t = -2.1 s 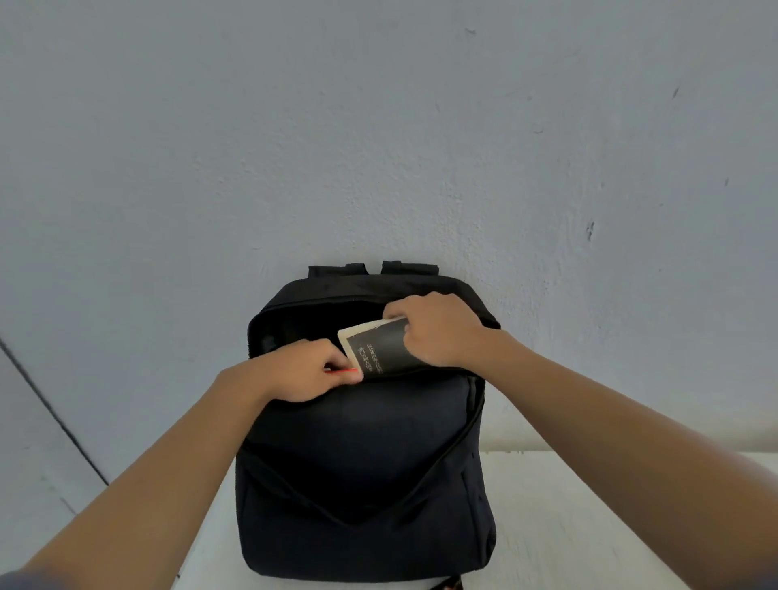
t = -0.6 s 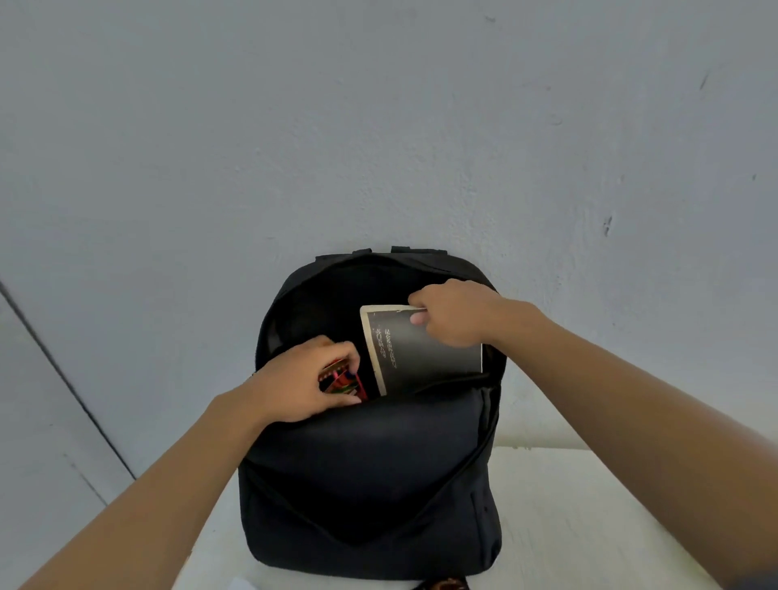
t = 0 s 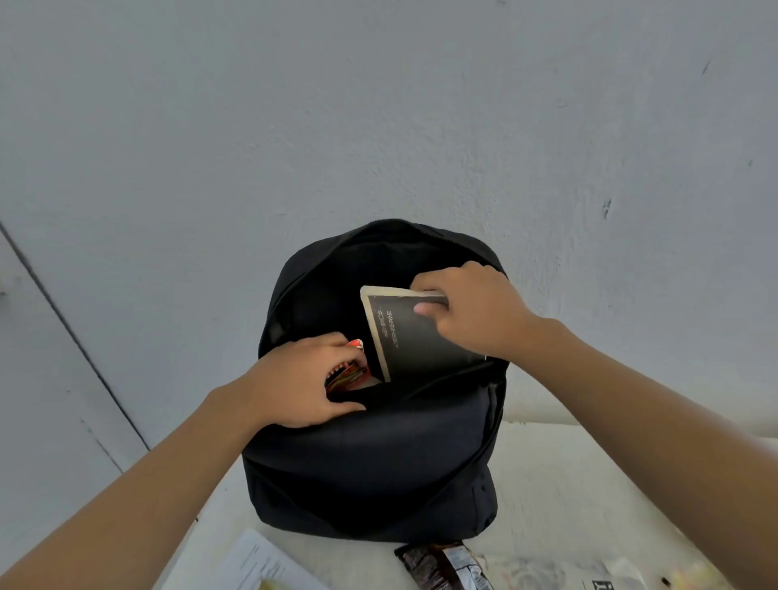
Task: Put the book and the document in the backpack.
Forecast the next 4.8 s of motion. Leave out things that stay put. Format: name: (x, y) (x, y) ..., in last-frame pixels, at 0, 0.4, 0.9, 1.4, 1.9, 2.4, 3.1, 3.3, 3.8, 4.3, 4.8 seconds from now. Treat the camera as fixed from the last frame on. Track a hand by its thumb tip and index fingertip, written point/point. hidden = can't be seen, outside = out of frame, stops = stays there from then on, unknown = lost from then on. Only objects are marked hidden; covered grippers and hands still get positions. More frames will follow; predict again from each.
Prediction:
black book: (413, 333) (410, 324) (406, 326) (402, 349) (402, 341) (400, 337) (393, 334) (394, 331) (437, 327) stops
black backpack: (377, 395) (377, 384) (367, 396) (364, 396) (363, 395) (367, 385) (367, 386) (367, 385) (376, 391) (401, 390) (423, 395)
small orange box: (346, 369) (372, 349) (351, 354) (338, 349) (342, 343) (340, 333) (336, 330) (335, 330) (338, 318) stops
dark brown snack packet: (440, 568) (440, 568) (440, 568) (440, 568) (440, 568) (440, 568) (440, 568) (440, 568) (440, 568) (440, 568) outside
left hand: (368, 406)/(374, 362) (376, 372)/(372, 375) (359, 375)/(348, 389) (355, 368)/(343, 362) (341, 340)/(348, 352) (352, 337)/(359, 325) (347, 336)/(352, 313) (353, 325)/(358, 313) (398, 409)/(392, 371) (408, 404)/(407, 361) outside/(569, 582)
right hand: (416, 304)/(416, 303) (406, 300)/(400, 300) (422, 308)/(410, 302) (432, 348)/(414, 354) (437, 351)/(405, 327) (406, 348)/(411, 321) (427, 346)/(413, 331) (427, 341)/(418, 333) (422, 388)/(453, 395) (511, 406)/(503, 381) outside/(563, 540)

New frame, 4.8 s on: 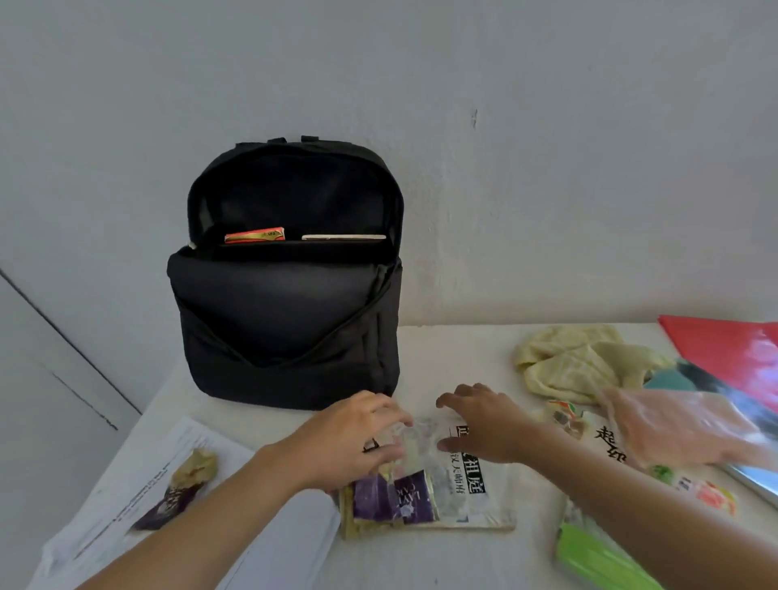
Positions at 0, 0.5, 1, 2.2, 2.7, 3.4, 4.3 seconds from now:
white book with Chinese title: (447, 477) (438, 474) (416, 406) (308, 111) (300, 166) (310, 216) (342, 242)
black backpack: (289, 277) (289, 277) (289, 277) (289, 277) (293, 288) (287, 282) (299, 291)
dark brown snack packet: (371, 448) (305, 429) (300, 440) stops
light purple snack packet: (371, 499) (336, 521) (329, 511) stops
dark purple snack packet: (413, 498) (383, 508) stops
left hand: (413, 448)/(421, 417) (375, 521)/(374, 473) (416, 388)/(407, 376) (280, 141)/(280, 130) (317, 240)/(322, 233) (293, 239)/(299, 242) (307, 230)/(326, 222)
right hand: (438, 442)/(439, 401) (455, 469)/(462, 421) (439, 390)/(438, 367) (331, 101)/(325, 81) (330, 157)/(323, 157) (330, 206)/(341, 212) (364, 222)/(359, 227)

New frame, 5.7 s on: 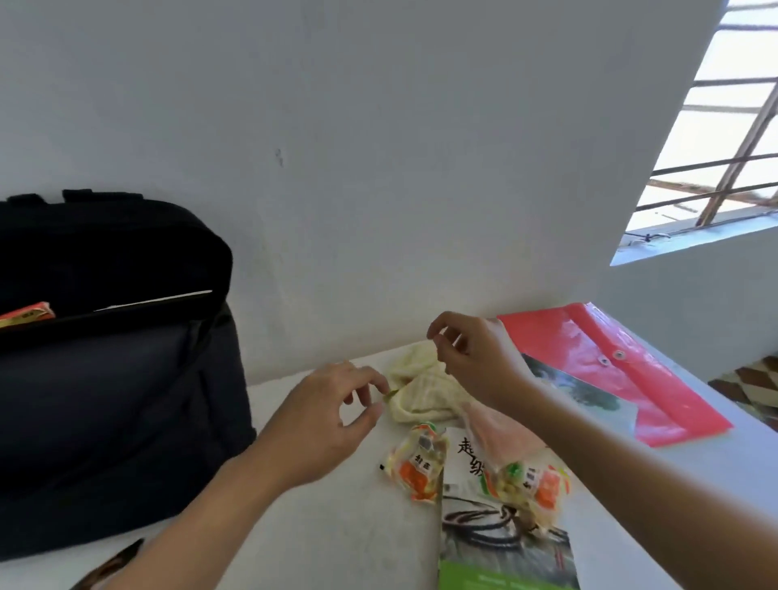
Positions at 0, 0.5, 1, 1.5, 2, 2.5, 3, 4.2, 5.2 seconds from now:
teal book with tree cover: (586, 401) (586, 401) (586, 401) (586, 410) (584, 407) (578, 293) (331, 267) (71, 208) (37, 283)
black backpack: (109, 365) (109, 365) (109, 365) (109, 365) (109, 365) (109, 365) (109, 365) (115, 387) (94, 392)
pink item in clear plastic bag: (501, 434) (524, 427) (458, 428) (424, 430) stops
left hand: (385, 402)/(391, 395) (543, 459)/(513, 390) (460, 454)/(453, 412) (531, 381)/(520, 371) (546, 386)/(522, 355) (504, 270)/(487, 256) (238, 258)/(220, 238) (132, 325)/(119, 317) (71, 344)/(96, 335)
right hand: (441, 338)/(431, 341) (515, 388)/(503, 389) (490, 400)/(476, 398) (536, 359)/(532, 349) (538, 367)/(540, 355) (544, 243)/(559, 273) (381, 292)/(374, 281) (169, 216)/(171, 209) (126, 274)/(128, 230)

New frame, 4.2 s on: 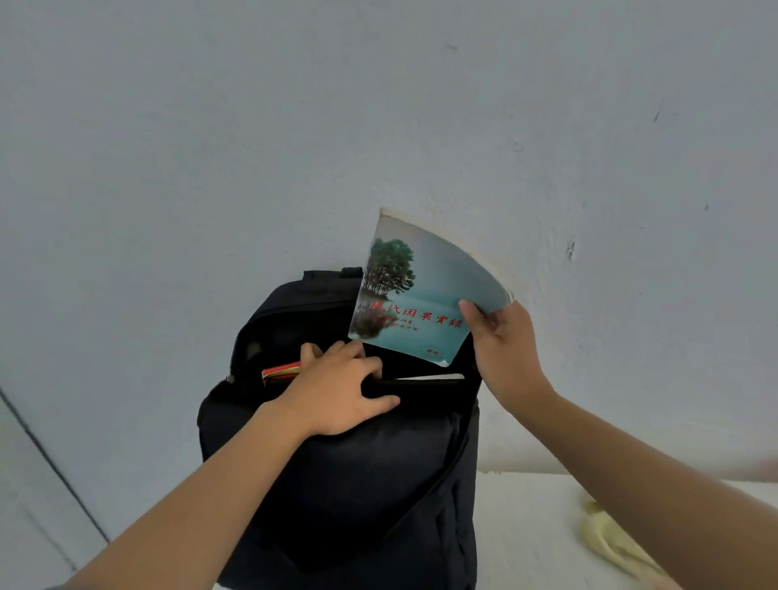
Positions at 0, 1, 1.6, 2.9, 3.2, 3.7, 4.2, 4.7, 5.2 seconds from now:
teal book with tree cover: (419, 294) (383, 357) (376, 367) (385, 386) (378, 374) (408, 291) (394, 314) (418, 340) (381, 375)
small orange box: (282, 371) (282, 371) (282, 371) (282, 371) (282, 371) hidden hidden hidden (305, 392)
left hand: (401, 396)/(380, 380) (376, 415)/(372, 399) (376, 417)/(369, 403) (374, 436)/(369, 412) (368, 436)/(352, 415) (351, 428)/(345, 412) (341, 428)/(344, 435) (338, 416)/(332, 417) (326, 404)/(326, 403)
right hand: (464, 300)/(461, 291) (418, 350)/(422, 307) (415, 367)/(407, 338) (392, 381)/(413, 367) (398, 365)/(393, 349) (501, 269)/(493, 266) (475, 274)/(470, 270) (451, 301)/(445, 297) (402, 379)/(405, 375)

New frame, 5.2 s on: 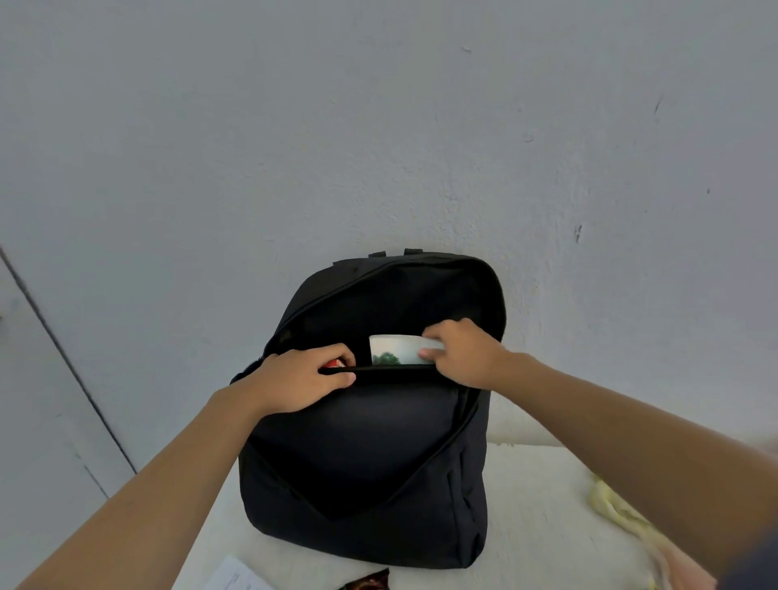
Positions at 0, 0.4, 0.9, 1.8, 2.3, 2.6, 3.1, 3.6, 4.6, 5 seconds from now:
black backpack: (368, 411) (372, 410) (372, 405) (371, 409) (378, 406) (398, 394) stops
small orange box: (334, 362) (340, 353) (367, 348) (338, 342) (332, 343) stops
left hand: (355, 370)/(354, 370) (362, 363)/(359, 364) (368, 355)/(373, 343) (338, 336)/(348, 327) (369, 338)/(379, 330) (519, 377)/(524, 378) outside outside (713, 583)/(654, 547) outside
right hand: (421, 351)/(423, 349) (450, 355)/(434, 359) (454, 371)/(433, 350) (454, 366)/(438, 353) (462, 355)/(447, 351) (581, 355)/(574, 366) outside outside outside (640, 575)/(601, 525)

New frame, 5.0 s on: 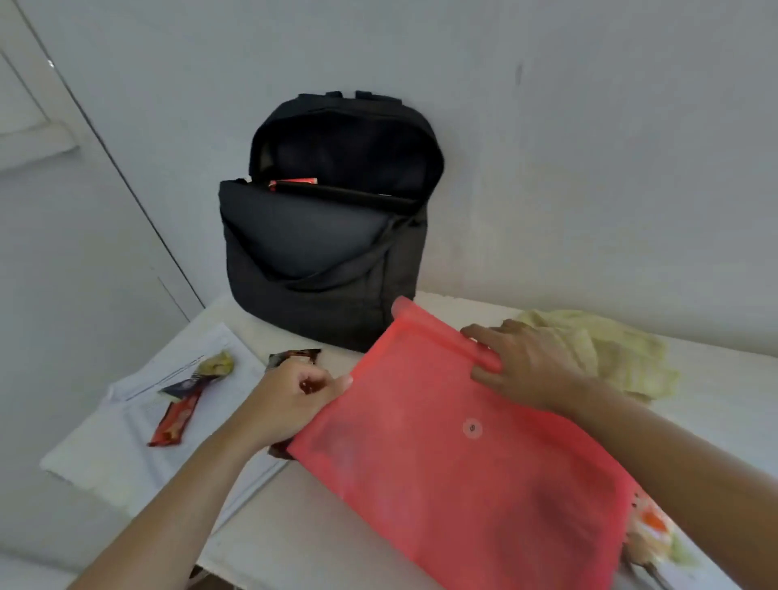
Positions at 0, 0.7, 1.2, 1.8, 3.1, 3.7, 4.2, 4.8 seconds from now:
red plastic document folder: (468, 456) (477, 499) (460, 467) (460, 467) (460, 467) (460, 467) (460, 467) (436, 504)
stack of printed papers: (188, 426) (188, 426) (188, 426) (188, 426) (155, 376) (291, 255) (472, 304) (390, 310)
purple and gold snack packet: (199, 375) (199, 375) (205, 378) (253, 333) hidden (269, 340) (269, 340) hidden
long red snack packet: (175, 418) (175, 418) (181, 413) (264, 380) (276, 401) stops
left hand: (354, 376)/(341, 408) (306, 378)/(298, 392) (202, 400)/(197, 377) (250, 364)/(258, 344) (162, 320)/(140, 297) (246, 166)/(231, 133) (441, 280)/(455, 279) (343, 283)/(354, 274)
right hand: (470, 361)/(460, 331) (375, 380)/(388, 369) (229, 394)/(228, 368) (250, 371)/(250, 345) (196, 358)/(222, 317) (347, 260)/(364, 255) (502, 307)/(493, 300) (463, 466)/(463, 404)

